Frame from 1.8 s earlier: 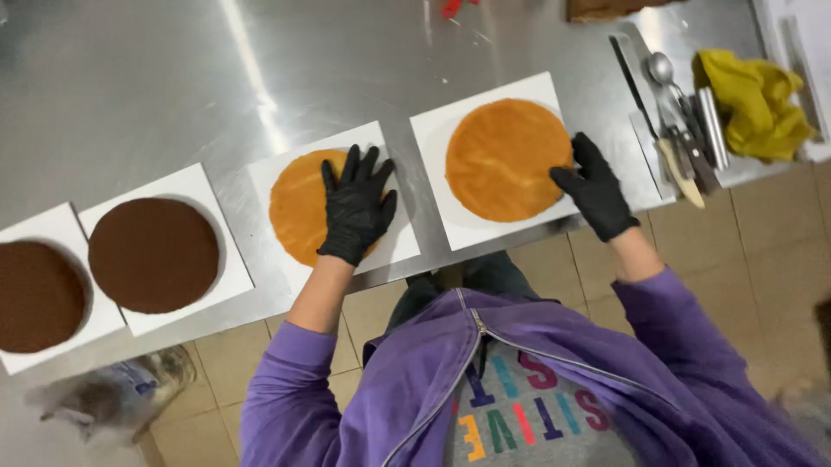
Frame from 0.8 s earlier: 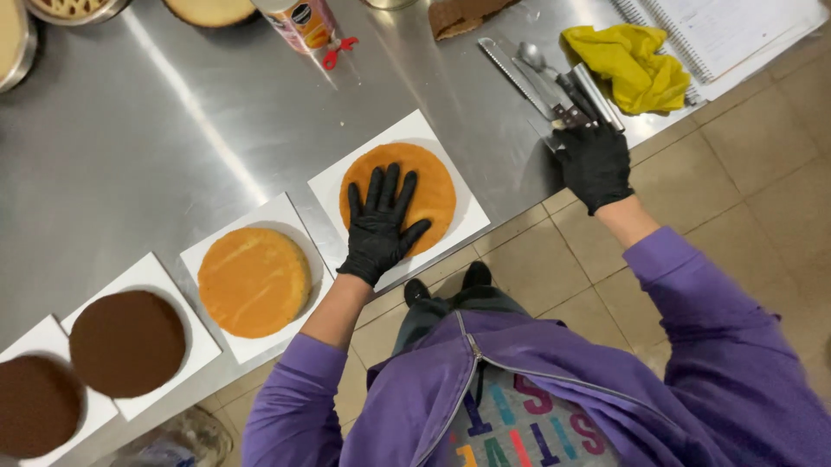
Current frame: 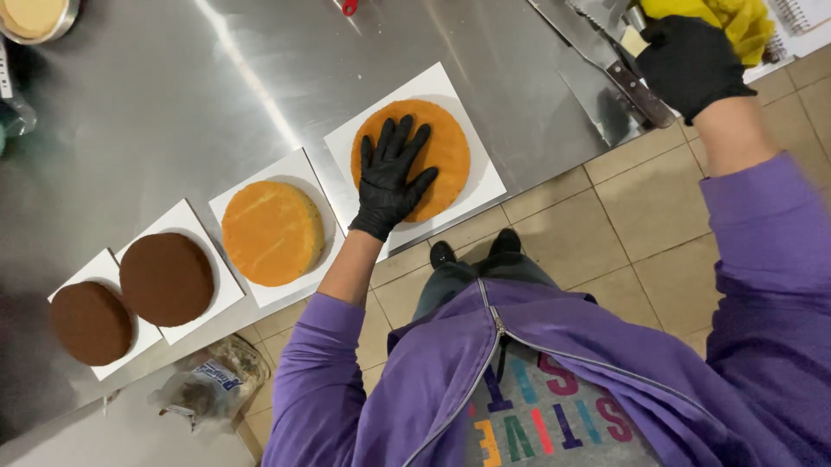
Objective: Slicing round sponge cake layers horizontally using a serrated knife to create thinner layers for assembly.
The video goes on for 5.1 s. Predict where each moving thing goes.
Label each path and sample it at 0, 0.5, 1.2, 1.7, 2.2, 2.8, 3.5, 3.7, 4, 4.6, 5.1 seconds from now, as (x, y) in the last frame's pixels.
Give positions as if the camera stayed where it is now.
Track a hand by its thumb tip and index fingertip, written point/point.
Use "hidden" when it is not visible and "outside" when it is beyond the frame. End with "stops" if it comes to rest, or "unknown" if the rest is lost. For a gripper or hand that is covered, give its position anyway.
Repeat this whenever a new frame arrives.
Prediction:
serrated knife with cream handle: (610, 26) (576, 139) (497, 182) (474, 192) (463, 197) (483, 192) (494, 230) (491, 212) (494, 228) (506, 235) (497, 223)
large round vanilla sponge cake: (410, 161) (410, 161) (410, 161) (410, 161) (410, 166) (429, 156) (434, 175) (441, 182) (442, 177) (448, 177) (453, 175)
white square cake board: (414, 161) (414, 161) (414, 161) (414, 161) (414, 171) (430, 162) (437, 173) (443, 182) (447, 183) (450, 179) (463, 177)
small black-handled knife: (597, 41) (576, 20) hidden hidden hidden hidden hidden hidden hidden hidden hidden
left hand: (433, 172)/(425, 128) (438, 173)/(431, 123) (423, 191)/(436, 137) (433, 192)/(450, 142) (432, 199)/(453, 150) (461, 179)/(472, 128) (458, 193)/(473, 138) (471, 193)/(468, 137) (471, 189)/(458, 136) (462, 202)/(481, 147) (474, 197)/(468, 150)
right hand: (647, 54)/(644, 43) (608, 165)/(589, 169) (499, 245)/(509, 213) (474, 253)/(486, 223) (456, 256)/(469, 228) (481, 243)/(495, 215) (497, 286)/(506, 256) (494, 254)/(501, 225) (486, 280)/(479, 276) (513, 286)/(514, 255) (489, 274)/(501, 246)

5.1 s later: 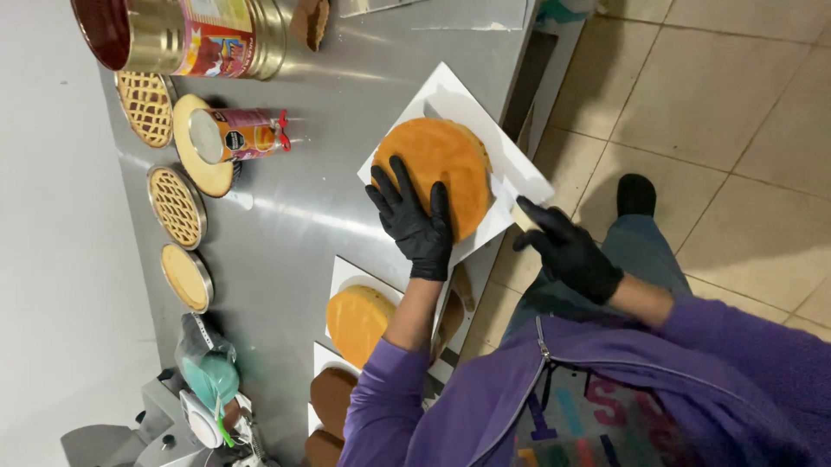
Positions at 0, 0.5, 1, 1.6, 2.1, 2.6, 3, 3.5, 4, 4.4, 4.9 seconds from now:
serrated knife with cream handle: (497, 187) (486, 160) (504, 182) (493, 169) (497, 192) (481, 225) (496, 234) (487, 202) (482, 217) (474, 228) (471, 234)
large round vanilla sponge cake: (431, 182) (426, 184) (433, 178) (424, 185) (428, 177) (421, 168) (421, 172) (428, 177) stops
white square cake board: (451, 171) (442, 181) (446, 161) (441, 177) (438, 166) (433, 157) (431, 160) (442, 180) (442, 174) stops
left hand: (447, 188)/(398, 162) (448, 209)/(420, 150) (462, 190)/(413, 150) (450, 199)/(419, 146) (454, 174)/(407, 141) (445, 163)/(396, 138) (397, 162)/(363, 135) (400, 204)/(361, 195) (399, 200)/(367, 190) stops
right hand: (527, 240)/(519, 204) (533, 186)/(510, 155) (543, 233)/(530, 197) (541, 206)/(520, 177) (538, 241)/(526, 202) (521, 284)/(510, 245) (543, 293)/(531, 259) (511, 236)/(502, 210) (515, 252)/(503, 226) (498, 255)/(484, 234) (500, 261)/(487, 241)

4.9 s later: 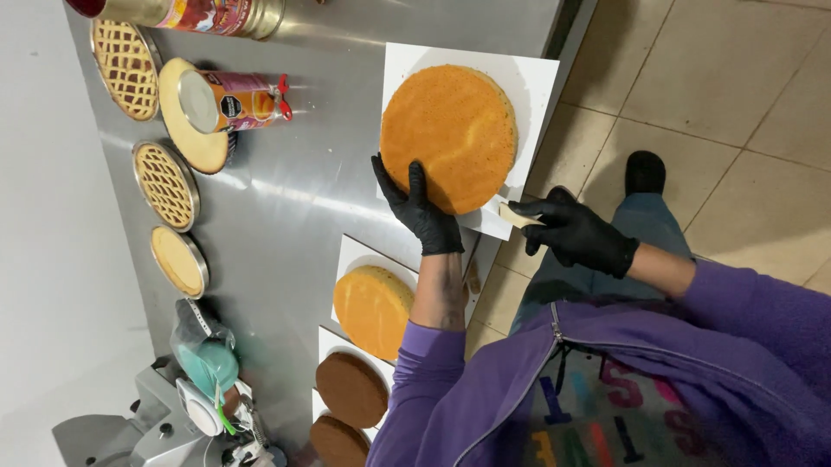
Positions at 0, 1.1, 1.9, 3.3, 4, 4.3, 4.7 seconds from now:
serrated knife with cream handle: (495, 201) (552, 250) (548, 220) (556, 85) (555, 103) (558, 98) (534, 91)
thin sponge layer with golden crust: hidden (411, 126) (333, 97) stops
small red plastic tool: (283, 97) (283, 97) (289, 84) (199, 88) stops
left hand: (416, 165)/(378, 155) (414, 188)/(392, 148) (281, 92)/(268, 77) (491, 137)/(467, 76) (503, 158)/(486, 97) (500, 163)/(485, 100) (500, 164)/(487, 100)
right hand: (528, 229)/(512, 208) (619, 251)/(607, 241) (607, 232)/(599, 217) (611, 138)/(600, 101) (619, 158)/(599, 118) (611, 169)/(596, 127) (584, 139)/(567, 99)

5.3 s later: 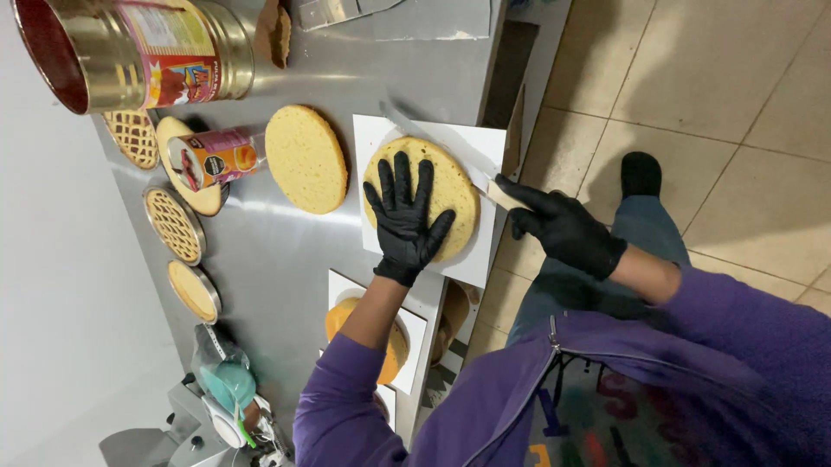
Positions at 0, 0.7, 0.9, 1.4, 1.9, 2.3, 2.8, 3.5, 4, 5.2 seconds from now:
serrated knife with cream handle: (469, 169) (490, 160) (502, 176) (488, 169) (529, 192) (505, 180) (491, 158) (512, 185) (506, 201) (510, 199)
large round vanilla sponge cake: (419, 198) (430, 187) (427, 185) (421, 174) (427, 180) (429, 178) (426, 175) (431, 181) (426, 179) (433, 182)
white square cake board: (428, 198) (436, 179) (435, 176) (433, 162) (441, 170) (446, 176) (440, 169) stops
left hand: (455, 212)/(426, 163) (459, 183)/(414, 144) (458, 181)/(415, 143) (446, 161)/(397, 136) (461, 191)/(432, 137) (459, 171)/(418, 132) (443, 178)/(401, 133) (465, 171)/(421, 129) (453, 161)/(404, 130) (463, 171)/(408, 134)
right hand: (516, 219)/(503, 181) (545, 214)/(532, 175) (547, 220)/(535, 180) (538, 224)/(524, 187) (589, 249)/(573, 208) (558, 235)/(548, 196) (532, 191)/(518, 160) (561, 228)/(552, 192) (550, 264)/(538, 226) (557, 249)/(548, 212)

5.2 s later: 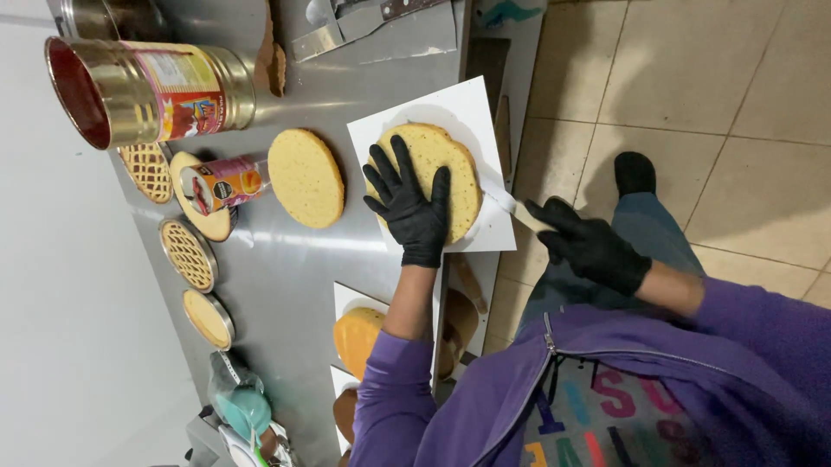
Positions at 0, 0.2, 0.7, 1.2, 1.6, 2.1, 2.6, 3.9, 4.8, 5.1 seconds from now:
serrated knife with cream handle: (496, 193) (485, 190) (504, 198) (491, 189) (470, 183) (507, 201) (496, 209) (487, 229) (484, 241) (471, 245)
large round vanilla sponge cake: (423, 184) (418, 179) (418, 187) (421, 191) (411, 191) (413, 193) (415, 193) (427, 198) (428, 199) (419, 203)
white square cake board: (434, 171) (430, 162) (430, 169) (433, 181) (422, 186) (424, 184) (421, 180) (438, 190) (437, 190) (425, 185)
left hand: (448, 170)/(395, 140) (438, 163)/(384, 144) (446, 187)/(411, 139) (441, 173)/(389, 150) (437, 179)/(386, 159) (443, 199)/(406, 152) (442, 184)/(392, 154) (449, 189)/(390, 163) (382, 194)/(368, 179) (371, 221)/(353, 200)
right hand: (544, 236)/(532, 203) (528, 237)/(515, 204) (563, 234)/(546, 199) (540, 234)/(527, 199) (507, 215)/(494, 185) (566, 248)/(551, 219) (543, 257)/(533, 220) (526, 269)/(509, 235) (524, 284)/(515, 251) (499, 280)/(492, 249)

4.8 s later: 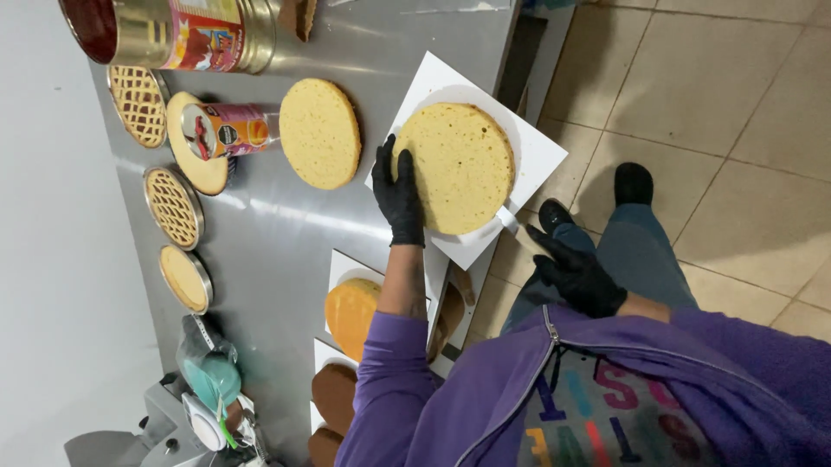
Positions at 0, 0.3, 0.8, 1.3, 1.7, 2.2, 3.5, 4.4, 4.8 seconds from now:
serrated knife with cream handle: (505, 217) (493, 219) (485, 212) (482, 205) (474, 213) (462, 239) (415, 23) stops
large round vanilla sponge cake: (452, 167) (445, 169) (440, 158) (433, 151) (432, 152) (427, 159) (424, 158) (397, 174) (388, 169)
white square cake board: (461, 161) (449, 154) (449, 154) (449, 154) (449, 154) (449, 154) (423, 155) (383, 177) (383, 177)
left hand: (406, 155)/(392, 140) (393, 181)/(375, 159) (400, 174)/(374, 158) (394, 170)/(368, 155) (373, 178)/(363, 159) (364, 204)/(344, 179) (405, 240)/(393, 232) (383, 234)/(378, 223) (363, 208)/(348, 194)
right hand: (539, 265)/(533, 231) (516, 258)/(510, 227) (507, 245)/(502, 211) (516, 240)/(506, 210) (515, 252)/(500, 216) (510, 262)/(493, 232) (450, 84)/(429, 70) (407, 118)/(392, 98) (393, 122)/(397, 108)

